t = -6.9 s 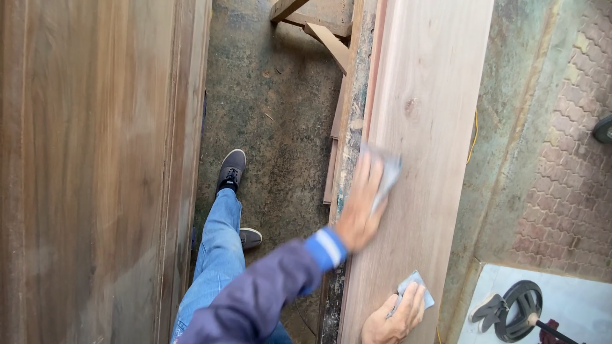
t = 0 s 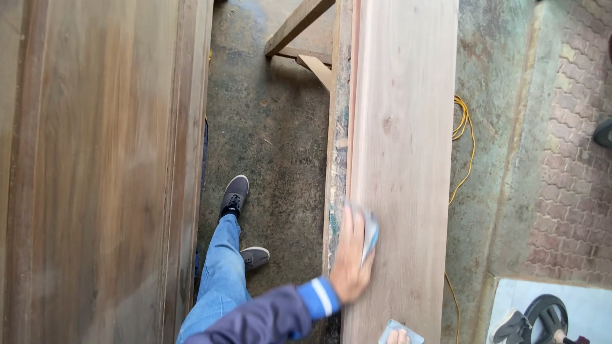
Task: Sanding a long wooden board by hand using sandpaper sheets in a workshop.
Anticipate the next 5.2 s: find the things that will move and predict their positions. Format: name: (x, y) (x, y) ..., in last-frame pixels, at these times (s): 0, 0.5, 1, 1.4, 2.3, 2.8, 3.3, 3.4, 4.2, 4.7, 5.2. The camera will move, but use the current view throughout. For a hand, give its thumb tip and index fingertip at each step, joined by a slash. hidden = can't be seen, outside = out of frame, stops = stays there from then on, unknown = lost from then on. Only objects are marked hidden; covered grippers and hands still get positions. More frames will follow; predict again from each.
folded gray sandpaper sheet: (363, 232) (359, 252) (364, 46) (379, 1) outside outside (399, 29) stops
folded light blue sandpaper sheet: hidden hidden (367, 237) (353, 105) (376, 168) (388, 114) (420, 302) (415, 226) (392, 124) (422, 136) (442, 263)
left hand: (369, 248)/(357, 213) (364, 269)/(352, 232) (360, 78)/(368, 30) (368, 33)/outside (377, 13)/outside (377, 23)/outside (376, 40)/(408, 32) (376, 40)/(409, 33) (379, 42)/(410, 37) (372, 46)/(404, 40) (373, 42)/(405, 38)

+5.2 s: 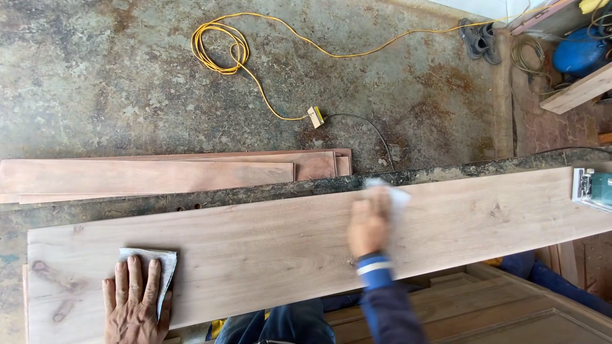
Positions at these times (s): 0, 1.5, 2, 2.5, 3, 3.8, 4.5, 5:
folded gray sandpaper sheet: (149, 273) (191, 256) (350, 217) (401, 232) (438, 235) (355, 264) (229, 264) (196, 271)
folded light blue sandpaper sheet: (385, 201) (510, 201) (503, 195) (507, 194) (511, 192) (518, 191) (431, 258) (415, 271)
left hand: (170, 295)/(154, 260) (232, 257)/(205, 240) (349, 248)/(344, 211) (390, 263)/(396, 238) (421, 263)/(414, 234) (349, 300)/(346, 257) (256, 275)/(236, 251) (225, 285)/(197, 264)
right hand: (347, 206)/(363, 188) (495, 205)/(500, 196) (491, 202)/(497, 191) (495, 200)/(499, 190) (499, 197)/(501, 188) (505, 195)/(507, 185) (416, 281)/(415, 260) (415, 283)/(397, 283)

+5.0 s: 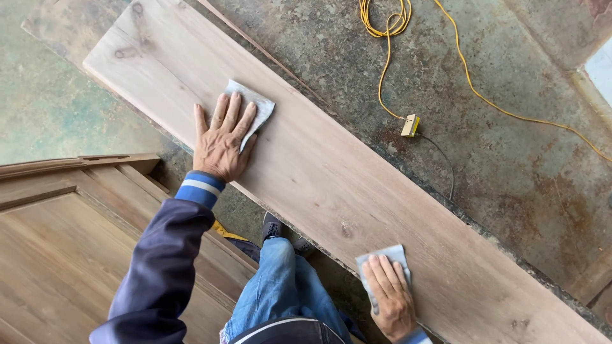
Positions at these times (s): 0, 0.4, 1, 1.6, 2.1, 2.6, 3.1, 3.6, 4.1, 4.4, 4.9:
folded gray sandpaper sheet: (248, 108) (245, 110) (247, 109) (238, 115) (421, 245) (477, 262) (280, 161) stops
folded light blue sandpaper sheet: (384, 270) (328, 232) (308, 225) (303, 199) (494, 306) (505, 303) (501, 296) (417, 203) (394, 187) (449, 238) (435, 225)
left hand: (254, 137)/(252, 104) (253, 138)/(251, 105) (255, 137)/(253, 105) (250, 141)/(244, 108) (395, 260)/(421, 232) (456, 278)/(475, 244) (299, 176)/(284, 152) stops
right hand: (375, 280)/(363, 263) (326, 252)/(309, 230) (301, 245)/(291, 224) (304, 219)/(294, 194) (487, 300)/(496, 290) (483, 304)/(493, 292) (478, 296)/(488, 281) (414, 219)/(405, 199) (394, 201)/(380, 178) (435, 247)/(431, 225) (422, 237)/(418, 215)

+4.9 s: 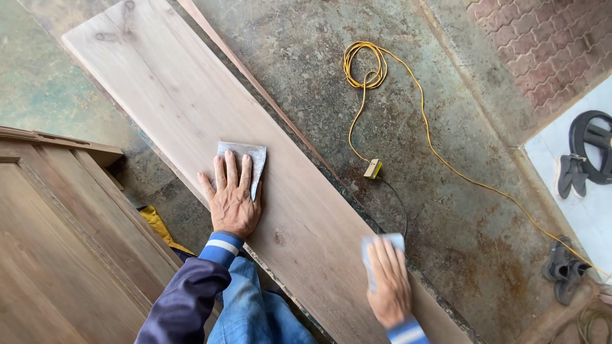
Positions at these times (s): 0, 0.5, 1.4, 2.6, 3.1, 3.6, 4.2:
folded gray sandpaper sheet: (242, 165) (243, 167) (242, 162) (247, 151) stops
folded light blue sandpaper sheet: (383, 256) (361, 226) (403, 289) (436, 343) (363, 227) (328, 251) (368, 314)
left hand: (257, 183)/(247, 157) (259, 184)/(248, 157) (259, 182)/(249, 154) (249, 176)/(255, 146) stops
right hand: (370, 266)/(368, 243) (357, 239)/(350, 217) (375, 284)/(392, 270) (419, 314)/(417, 313) (343, 229)/(357, 217) (313, 257)/(329, 244) (342, 312)/(358, 295)

